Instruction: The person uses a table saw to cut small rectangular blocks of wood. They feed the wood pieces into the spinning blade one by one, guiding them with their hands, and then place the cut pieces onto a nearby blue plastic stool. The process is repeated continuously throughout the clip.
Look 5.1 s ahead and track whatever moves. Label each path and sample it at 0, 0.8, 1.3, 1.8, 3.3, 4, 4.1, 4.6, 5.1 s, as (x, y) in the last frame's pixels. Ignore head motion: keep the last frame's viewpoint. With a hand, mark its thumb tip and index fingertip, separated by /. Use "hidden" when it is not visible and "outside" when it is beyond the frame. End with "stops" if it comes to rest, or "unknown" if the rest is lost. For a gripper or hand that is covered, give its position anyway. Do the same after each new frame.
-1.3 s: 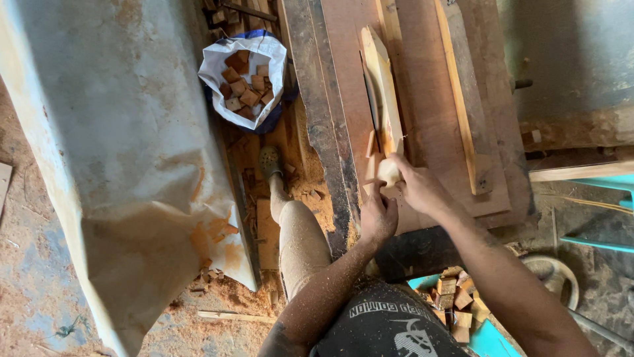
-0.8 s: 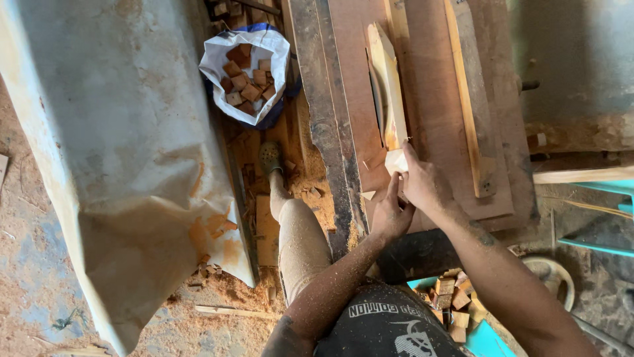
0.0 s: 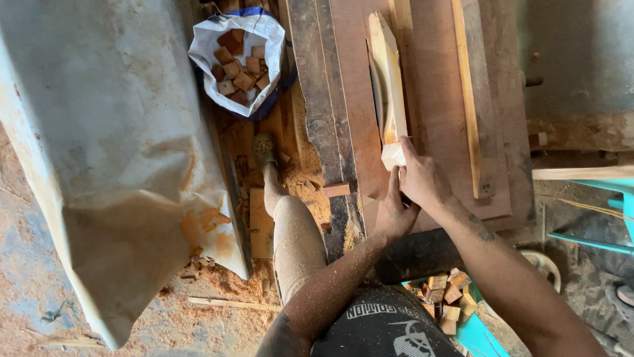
pale faceted wood block: (393, 155) (394, 122) (400, 220) (263, 102) hidden hidden hidden hidden hidden
orange-brown wood block: hidden hidden hidden hidden (443, 266) (464, 267) (448, 259) (368, 203) (364, 170)
left hand: (417, 200)/(389, 167) (433, 257)/(430, 249) (385, 231)/(388, 227) (325, 181)/(323, 175) (309, 219)/(303, 214) (457, 283)/(456, 264) (434, 260)/(433, 251) (357, 221)/(357, 209) (376, 216)/(355, 184)
right hand: (400, 167)/(404, 134) (406, 135)/(400, 105) (419, 245)/(427, 204) (434, 276)/(439, 257) (435, 264)/(450, 270) (448, 279)/(476, 257) (439, 277)/(472, 246) (376, 221)/(379, 183) (367, 188)/(371, 152)

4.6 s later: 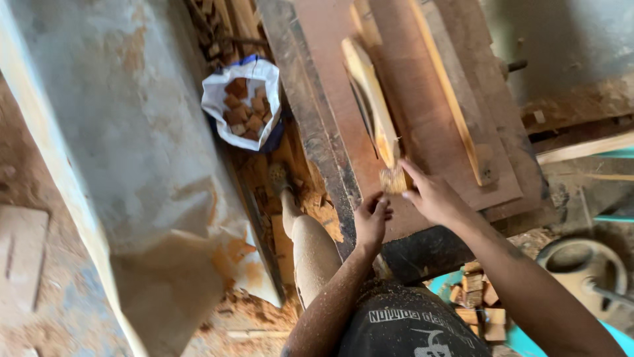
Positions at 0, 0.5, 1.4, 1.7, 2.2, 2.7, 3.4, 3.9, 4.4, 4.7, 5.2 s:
orange-brown wood block: (393, 179) (383, 152) (383, 114) (393, 175) (403, 175) (391, 149) (383, 115) (400, 168) (403, 180) (393, 156) (385, 127)
left hand: (385, 201)/(382, 192) (402, 194)/(377, 168) (433, 217)/(433, 211) (390, 184)/(399, 179) (391, 179)/(387, 169) (404, 191)/(382, 163) (444, 223)/(446, 220) (391, 184)/(397, 182) (387, 176)/(392, 171) (409, 192)/(392, 167) (416, 186)/(401, 166)
right hand: (404, 195)/(400, 159) (390, 166)/(387, 133) (388, 127)/(384, 104) (406, 198)/(414, 175) (411, 189)/(398, 157) (400, 162)/(393, 130) (395, 124)/(387, 93) (405, 183)/(410, 151) (413, 191)/(400, 161) (405, 168)/(398, 135) (394, 137)/(394, 106)

